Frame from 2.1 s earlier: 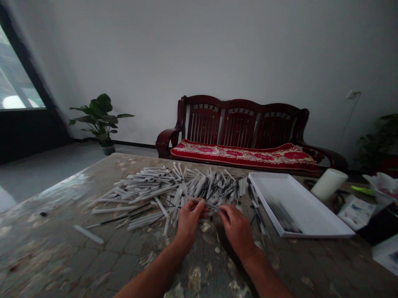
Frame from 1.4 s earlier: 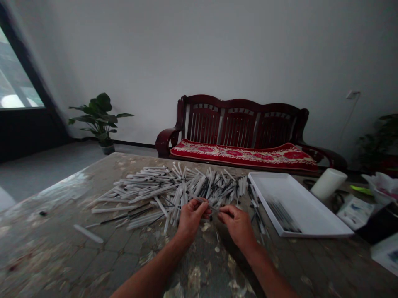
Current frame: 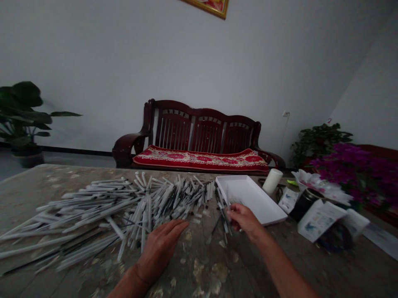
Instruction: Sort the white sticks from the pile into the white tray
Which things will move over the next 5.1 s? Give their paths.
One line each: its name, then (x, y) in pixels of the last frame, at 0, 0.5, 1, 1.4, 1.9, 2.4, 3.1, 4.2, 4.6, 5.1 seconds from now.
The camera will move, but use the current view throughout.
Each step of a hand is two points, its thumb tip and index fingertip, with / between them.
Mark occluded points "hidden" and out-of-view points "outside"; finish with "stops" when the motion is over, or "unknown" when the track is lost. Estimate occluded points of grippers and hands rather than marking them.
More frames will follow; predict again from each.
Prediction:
translucent white pen: (228, 203) (251, 210) hidden hidden hidden hidden hidden hidden hidden hidden
translucent white pen: hidden hidden hidden hidden hidden hidden (168, 217) hidden hidden (187, 220)
left hand: (178, 232)/(189, 225) (178, 230)/(186, 225) (175, 229)/(185, 224) (176, 231)/(185, 228) (184, 225)/(188, 223) (169, 211)/(170, 216) (174, 215)/(172, 212) (173, 219)/(174, 208) (172, 221)/(176, 212) (183, 229)/(189, 215)
right hand: (228, 211)/(228, 213) (256, 214)/(254, 213) (237, 207)/(235, 207) (219, 220)/(212, 225) (190, 227)/(185, 229) (209, 208)/(205, 206) (211, 200)/(210, 194) (206, 197)/(208, 195) (209, 209)/(206, 204) (200, 215)/(196, 215)

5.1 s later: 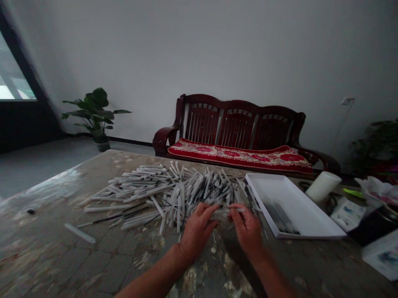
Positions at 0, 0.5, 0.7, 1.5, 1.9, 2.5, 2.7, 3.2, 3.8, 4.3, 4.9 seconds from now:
translucent white pen: (218, 212) (195, 201) (195, 200) (197, 204) (199, 204) (201, 205) (203, 206) (198, 202) (203, 207) stops
left hand: (214, 220)/(220, 208) (200, 202)/(201, 203) (201, 202)/(200, 203) (205, 203)/(201, 203) (205, 204)/(202, 203) (209, 206)/(206, 206) (208, 205)/(205, 205) (204, 204)/(202, 202) (212, 207)/(208, 205) stops
right hand: (232, 210)/(227, 209) (216, 221)/(211, 220) (213, 220)/(208, 220) (230, 205)/(230, 204) (231, 204)/(231, 204) (224, 209)/(223, 208) (222, 213)/(221, 204) (225, 220)/(222, 221) (224, 208)/(223, 208) stops

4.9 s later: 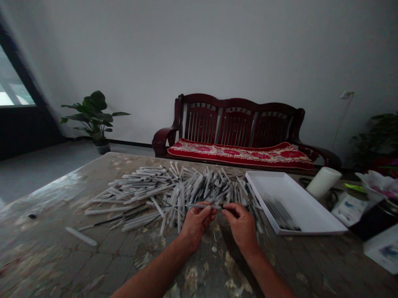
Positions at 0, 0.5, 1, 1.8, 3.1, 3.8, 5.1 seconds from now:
translucent white pen: (205, 207) (205, 207) (205, 207) (206, 206) (207, 208) (208, 209) (195, 200)
left hand: (213, 206)/(208, 205) (213, 207)/(209, 205) (214, 207)/(209, 206) (214, 207)/(209, 207) (216, 209)/(211, 208) (217, 210)/(212, 210) (201, 198)/(198, 199)
right hand: (225, 210)/(223, 208) (225, 210)/(222, 209) (224, 211)/(222, 209) (223, 209)/(221, 214) (223, 208)/(224, 221) (222, 207)/(222, 224) (223, 209)/(217, 209)

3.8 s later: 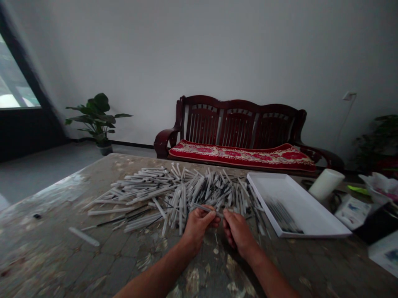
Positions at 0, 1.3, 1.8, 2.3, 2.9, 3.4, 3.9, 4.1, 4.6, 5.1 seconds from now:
translucent white pen: (210, 210) (197, 201) (202, 202) (207, 204) (211, 208) (215, 214) (213, 227) (221, 228) (294, 211) (288, 212)
left hand: (218, 212)/(214, 211) (203, 200)/(200, 201) (206, 201)/(203, 202) (208, 203)/(206, 203) (214, 207)/(211, 207) (211, 219)/(218, 211) (207, 224)/(220, 216) (209, 226)/(224, 220) (215, 228)/(225, 229) (214, 231)/(226, 232)
right hand: (224, 208)/(224, 225) (225, 210)/(219, 210) (229, 203)/(230, 200) (223, 205)/(223, 204) (224, 208)/(226, 208) (221, 215)/(217, 223) (210, 228)/(208, 224) (222, 234)/(219, 228) (304, 220)/(300, 218) (300, 216)/(298, 218)

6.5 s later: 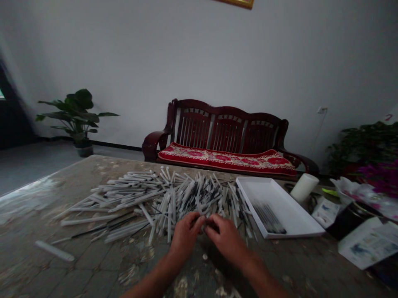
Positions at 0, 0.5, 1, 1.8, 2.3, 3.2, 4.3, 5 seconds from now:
translucent white pen: hidden hidden hidden (188, 203) (190, 204) (204, 209) (197, 212) (197, 215)
thin dark pen refill: hidden hidden (234, 209) (217, 210) (219, 212) hidden hidden hidden
left hand: (204, 217)/(204, 222) (201, 218)/(203, 215) (198, 214)/(203, 209) (183, 201)/(181, 200) (184, 202)/(182, 201) (198, 209)/(194, 211) (198, 209)/(195, 212) (200, 209)/(197, 213)
right hand: (210, 225)/(206, 227) (231, 213)/(231, 212) (237, 218)/(235, 219) (231, 218)/(229, 218) (233, 218)/(230, 217) (218, 223)/(216, 220) (221, 212)/(216, 211) (224, 216)/(220, 219)

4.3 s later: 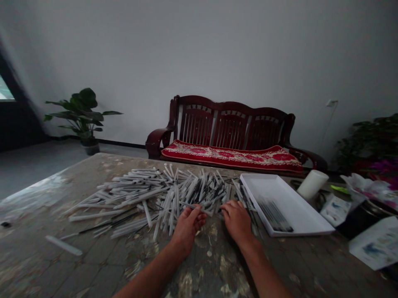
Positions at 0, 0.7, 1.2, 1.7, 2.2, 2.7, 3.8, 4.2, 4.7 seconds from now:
left hand: (202, 206)/(199, 209) (204, 206)/(201, 210) (204, 208)/(201, 209) (202, 208)/(200, 208) (204, 208)/(201, 209) (205, 208)/(201, 209) (209, 210)/(204, 212) (211, 212)/(206, 213) (211, 212)/(206, 213)
right hand: (224, 209)/(220, 208) (228, 213)/(224, 216) (224, 209)/(223, 212) (221, 208)/(219, 207) (219, 210)/(218, 208) (218, 211)/(217, 209) (221, 210)/(219, 221) (221, 211)/(223, 226) (222, 209)/(223, 226)

